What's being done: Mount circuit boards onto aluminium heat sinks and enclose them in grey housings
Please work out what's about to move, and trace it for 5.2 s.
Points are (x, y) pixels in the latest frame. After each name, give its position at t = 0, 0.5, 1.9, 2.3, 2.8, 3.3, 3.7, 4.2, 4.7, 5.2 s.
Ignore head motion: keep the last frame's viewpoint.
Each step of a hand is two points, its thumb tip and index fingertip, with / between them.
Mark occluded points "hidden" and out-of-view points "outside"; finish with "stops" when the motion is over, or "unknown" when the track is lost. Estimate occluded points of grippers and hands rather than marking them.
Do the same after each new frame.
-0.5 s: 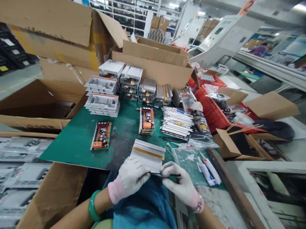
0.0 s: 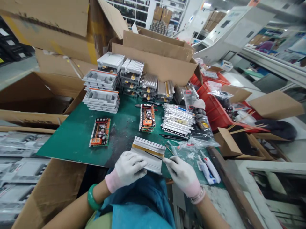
aluminium heat sink with amber tape: (148, 155) (147, 155) (152, 152) (150, 153) (150, 154) (150, 154) (150, 154) (150, 154) (153, 149) (153, 149)
orange and green circuit board: (100, 132) (100, 132) (100, 132) (100, 132) (100, 132) (99, 146) (108, 148) (148, 160) (148, 155) (148, 156)
thin black strip: (157, 156) (149, 150) (153, 165) hidden hidden hidden hidden hidden hidden hidden
silver metal clip strip: hidden hidden hidden hidden hidden hidden hidden (185, 122) (188, 148) (176, 162)
left hand: (146, 168)/(145, 165) (148, 169)/(146, 167) (146, 169)/(149, 166) (147, 168)/(149, 167) (120, 153)/(115, 138) (93, 167)/(97, 156) (87, 165)/(102, 163) (129, 153)/(138, 154) (130, 148)/(139, 150) (135, 163)/(140, 147)
right hand: (169, 163)/(162, 160) (164, 158)/(156, 156) (167, 170)/(158, 167) (163, 168)/(162, 166) (166, 168)/(163, 168) (179, 126)/(179, 125) (179, 124)/(179, 124) (188, 125)/(184, 122) (188, 160)/(185, 155) (176, 166)/(174, 158)

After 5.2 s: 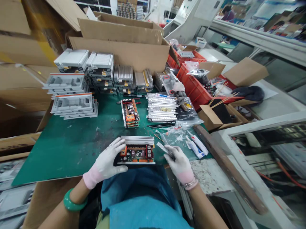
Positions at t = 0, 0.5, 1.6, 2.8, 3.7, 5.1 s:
silver metal clip strip: (165, 150) (160, 151) (164, 145) (155, 144) hidden hidden
left hand: (125, 163)/(126, 146) (126, 164)/(124, 148) (126, 163)/(124, 149) (126, 162)/(123, 149) (126, 162)/(123, 148) (77, 117)/(72, 106)
right hand: (166, 154)/(163, 147) (162, 153)/(159, 148) (174, 141)/(175, 135) (158, 145)/(155, 144) (156, 141)/(153, 142) (159, 152)/(158, 144)

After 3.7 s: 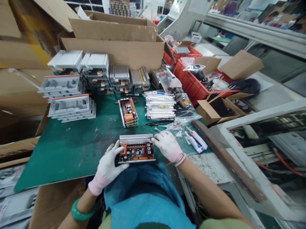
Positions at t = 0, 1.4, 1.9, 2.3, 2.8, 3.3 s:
aluminium heat sink with amber tape: (136, 144) (135, 150) (135, 150) (136, 149) (136, 148) (135, 152)
grey plastic housing: (69, 105) (65, 112) (96, 142) (135, 154) (135, 152) (133, 158)
left hand: (127, 161)/(124, 148) (75, 119)/(69, 108) (110, 147)/(106, 134) (132, 172)/(120, 145) (130, 164)/(124, 142) (127, 172)/(126, 151)
right hand: (155, 139)/(152, 140) (159, 149)/(158, 141) (150, 153)/(150, 134) (155, 149)/(153, 140) (150, 147)/(147, 138) (147, 166)/(142, 161)

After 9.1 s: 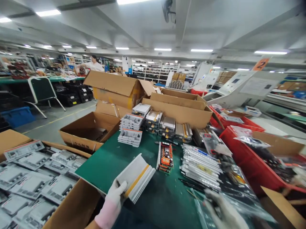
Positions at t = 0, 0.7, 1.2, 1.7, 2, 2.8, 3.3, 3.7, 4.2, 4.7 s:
aluminium heat sink with amber tape: (136, 178) (166, 189) (166, 189) (167, 190) (166, 193) (167, 190) (168, 190) (168, 189) (167, 191) (167, 192)
thin black strip: hidden (190, 180) (193, 186) (179, 204) (171, 193) (192, 222) outside (174, 210) hidden hidden
left hand: (129, 179)/(125, 173) outside/(172, 222) outside/(169, 228) (164, 208)/(165, 203) (164, 213)/(167, 211) (165, 210)/(167, 208) (166, 209)/(168, 208) (164, 211)/(169, 209) (167, 208)/(169, 209) (168, 166)/(171, 157)
right hand: (204, 202)/(202, 193) (197, 183)/(194, 180) (196, 187)/(191, 187) (195, 215)/(188, 211) (192, 208)/(181, 203) outside outside (190, 221)/(180, 216) (182, 218)/(183, 214) (206, 172)/(206, 172)

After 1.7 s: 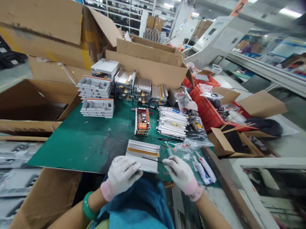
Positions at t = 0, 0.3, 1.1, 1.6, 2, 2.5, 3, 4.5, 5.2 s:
thin black strip: (154, 160) (148, 153) (164, 168) (168, 171) (151, 165) hidden hidden hidden hidden
orange and green circuit board: (142, 120) (142, 120) (142, 120) (142, 120) (142, 120) (142, 120) (142, 119) (141, 158) (140, 159)
silver metal clip strip: hidden hidden hidden hidden hidden hidden (174, 128) (176, 155) (167, 159)
left hand: (141, 170)/(142, 166) (142, 171)/(144, 169) (142, 170)/(144, 168) (143, 169)/(145, 168) (141, 171)/(145, 168) (144, 168)/(146, 168) (143, 134)/(146, 125) (123, 153)/(134, 154) (127, 166)/(135, 151)
right hand: (166, 164)/(161, 162) (164, 159)/(156, 157) (177, 172)/(171, 171) (183, 175)/(176, 174) (162, 168)/(155, 168) (156, 168)/(157, 165) (175, 129)/(175, 129) (179, 165)/(176, 153) (170, 163)/(167, 158)

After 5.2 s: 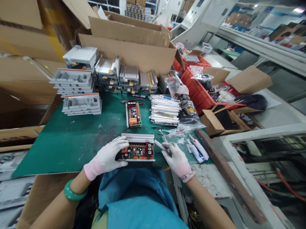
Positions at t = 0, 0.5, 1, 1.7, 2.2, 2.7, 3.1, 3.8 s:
silver metal clip strip: (162, 147) (159, 148) (156, 144) (156, 139) hidden hidden hidden hidden
right hand: (165, 151)/(161, 146) (163, 152)/(160, 148) (156, 146)/(157, 146) (158, 137)/(153, 133) (159, 140)/(156, 138) (158, 146)/(156, 146) (156, 142)/(154, 144) (156, 141)/(156, 144)

